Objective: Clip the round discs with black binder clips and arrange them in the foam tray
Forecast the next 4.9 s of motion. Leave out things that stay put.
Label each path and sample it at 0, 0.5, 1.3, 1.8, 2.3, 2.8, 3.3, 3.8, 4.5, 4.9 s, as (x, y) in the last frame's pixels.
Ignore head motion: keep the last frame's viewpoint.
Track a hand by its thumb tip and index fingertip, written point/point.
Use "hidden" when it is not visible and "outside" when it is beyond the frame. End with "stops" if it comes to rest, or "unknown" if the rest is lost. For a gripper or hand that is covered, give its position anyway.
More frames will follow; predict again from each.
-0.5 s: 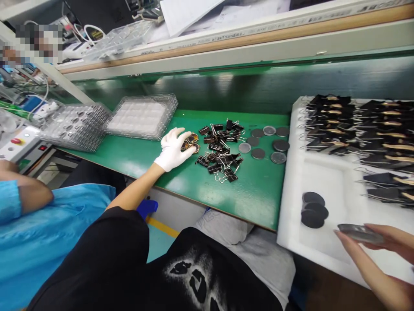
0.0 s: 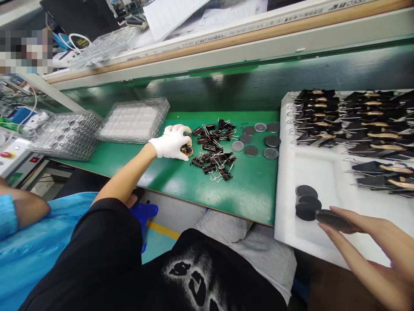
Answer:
dark round disc: hidden hidden (274, 172) (290, 170) (279, 177) (281, 181) (301, 172) (299, 174) (321, 178) (300, 180)
gold watch case: (186, 150) (184, 158) (271, 168) (289, 168) (279, 174) (280, 177) (301, 170) (299, 172) (317, 176) (298, 178)
black binder clip: hidden hidden hidden (227, 172) (263, 159) (269, 170) (274, 167) (276, 174) (308, 192) (293, 193)
left hand: (188, 159)/(188, 146) (185, 154)/(179, 153) (272, 176)/(283, 167) (226, 176)/(224, 163) (257, 149)/(239, 153) (264, 182)/(230, 169) (265, 176)/(236, 173) (269, 182)/(237, 178) (239, 163)/(235, 149) (241, 156)/(235, 148)

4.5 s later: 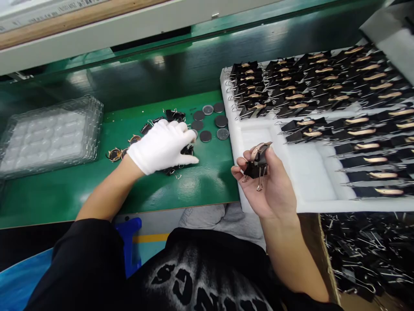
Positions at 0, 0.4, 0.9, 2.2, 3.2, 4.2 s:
dark round disc: (261, 154) (246, 160) (236, 162) (255, 165) (251, 187) (307, 181)
gold watch case: (258, 152) (245, 158) (235, 161) (255, 163) (251, 184) (319, 179)
black binder clip: (255, 169) (245, 174) (234, 176) hidden (269, 183) (327, 183)
black binder clip: hidden (187, 137) (193, 124) (229, 166) (237, 185) (296, 176)
left hand: (196, 156)/(188, 142) (196, 148)/(189, 140) (200, 122)/(200, 116) (221, 176)/(201, 176) (229, 198)/(211, 186) (293, 187)/(279, 182)
right hand: (270, 143)/(257, 155) (248, 152)/(240, 160) (234, 154)/(225, 155) (242, 174)/(245, 173) (246, 187)/(247, 190) (301, 187)/(297, 175)

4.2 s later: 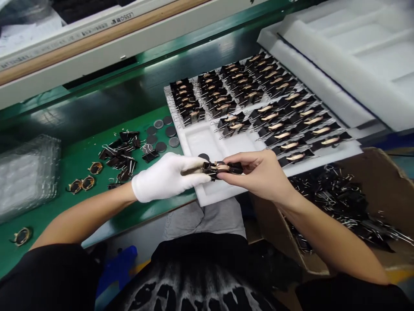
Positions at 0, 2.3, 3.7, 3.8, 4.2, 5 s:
gold watch case: (222, 167) (234, 141) stops
black binder clip: (235, 168) (244, 138) stops
black binder clip: (210, 168) (225, 146) stops
dark round disc: hidden (209, 175) (169, 167) (169, 167) (163, 170) (161, 182)
gold watch case: (88, 182) (93, 176) (173, 166) (173, 166) (168, 170) (166, 181)
black binder clip: (150, 155) (150, 155) (151, 158) (146, 155) (160, 155) (160, 167)
left hand: (209, 178)/(209, 175) (98, 182)/(83, 174) (148, 156)/(146, 154) (148, 154)/(143, 158) (155, 164)/(155, 168) (162, 184)/(143, 186)
right hand: (216, 176)/(217, 167) (207, 177)/(210, 171) (166, 167)/(169, 164) (166, 166)/(170, 164) (160, 172)/(165, 167) (160, 180)/(158, 177)

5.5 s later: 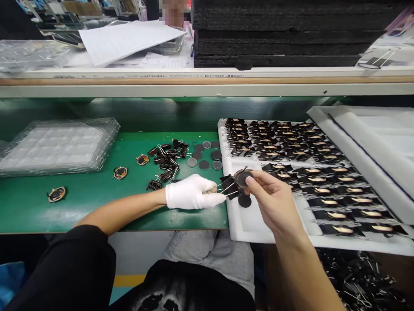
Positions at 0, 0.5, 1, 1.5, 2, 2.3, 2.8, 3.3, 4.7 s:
dark round disc: (244, 179) (241, 185) (258, 179) (217, 188) (210, 194) (207, 192) (196, 188) (196, 182) hidden
gold watch case: (243, 178) (240, 184) (255, 178) (216, 187) (212, 191) (208, 189) (198, 186) (198, 181) (300, 192)
black binder clip: (230, 186) (230, 189) (253, 187) (216, 201) (206, 198) (200, 196) (191, 193) hidden hidden
black binder clip: hidden hidden hidden (191, 150) (214, 182) (214, 179) (194, 169) (192, 170) hidden
left hand: (224, 198)/(201, 195) (228, 201)/(206, 203) (190, 154)/(180, 156) (190, 145)/(182, 154) (215, 159)/(214, 167) (209, 136)/(218, 167) (203, 119)/(204, 155) (193, 115)/(196, 155) (302, 197)/(286, 188)
right hand: (244, 176)/(241, 173) (240, 185)/(238, 179) (259, 168)/(254, 174) (215, 187)/(212, 182) (209, 194)/(208, 189) (203, 191)/(204, 185) (196, 186)/(197, 185) (194, 180)/(196, 180) (269, 244)/(289, 235)

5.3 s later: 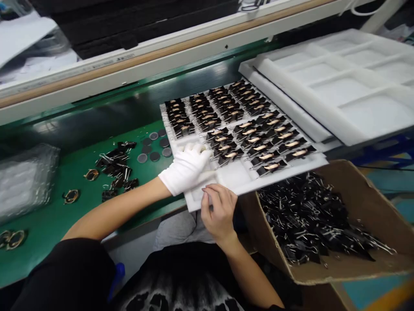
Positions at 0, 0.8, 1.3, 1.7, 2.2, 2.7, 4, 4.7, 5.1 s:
dark round disc: (191, 179) (191, 179) (189, 179) (160, 176) (156, 173) (155, 181) (142, 175) (150, 180) (155, 169)
gold watch case: (71, 196) (71, 196) (73, 203) (97, 186) (157, 172) (158, 181) (146, 172) (153, 177) (158, 166)
black binder clip: hidden hidden hidden hidden hidden (122, 162) (150, 163) (148, 164) (148, 155)
left hand: (213, 171)/(207, 156) (42, 200)/(46, 191) (88, 202)/(80, 198) (98, 177)/(106, 174) (159, 178)/(167, 164) (121, 168)/(129, 162) (130, 132)/(152, 152) (143, 117)/(154, 149) (123, 114)/(141, 143)

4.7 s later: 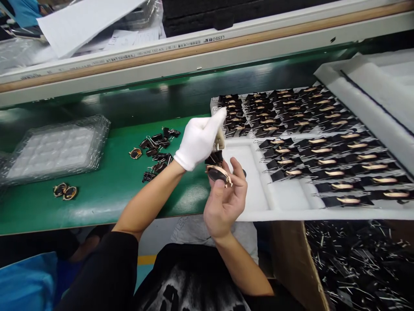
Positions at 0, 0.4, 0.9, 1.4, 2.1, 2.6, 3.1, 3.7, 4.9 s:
dark round disc: (217, 176) (220, 165) (213, 160) (240, 169) (224, 177) (198, 181) (202, 181) (202, 175) hidden
gold watch case: (219, 174) (219, 162) (212, 158) (237, 165) (222, 174) (198, 178) (201, 179) (201, 173) hidden
black binder clip: (214, 157) (206, 147) (207, 148) (223, 165) (216, 187) hidden hidden hidden hidden
black binder clip: hidden hidden hidden hidden (162, 138) (201, 163) (207, 164) (192, 162) (208, 165)
left hand: (229, 105)/(222, 143) (196, 97)/(202, 132) (189, 97)/(201, 132) (204, 92)/(209, 125) (161, 139)/(160, 141) (199, 136)/(210, 149) (217, 123)/(213, 154) (202, 110)/(196, 150) unknown
right hand: (219, 181)/(222, 176) (217, 169)/(225, 168) (209, 167)/(217, 166) (238, 171)/(241, 171) (220, 175)/(216, 173) (193, 179)/(191, 170) (193, 176)/(191, 169) (196, 171)/(194, 172) (196, 173)/(201, 172)

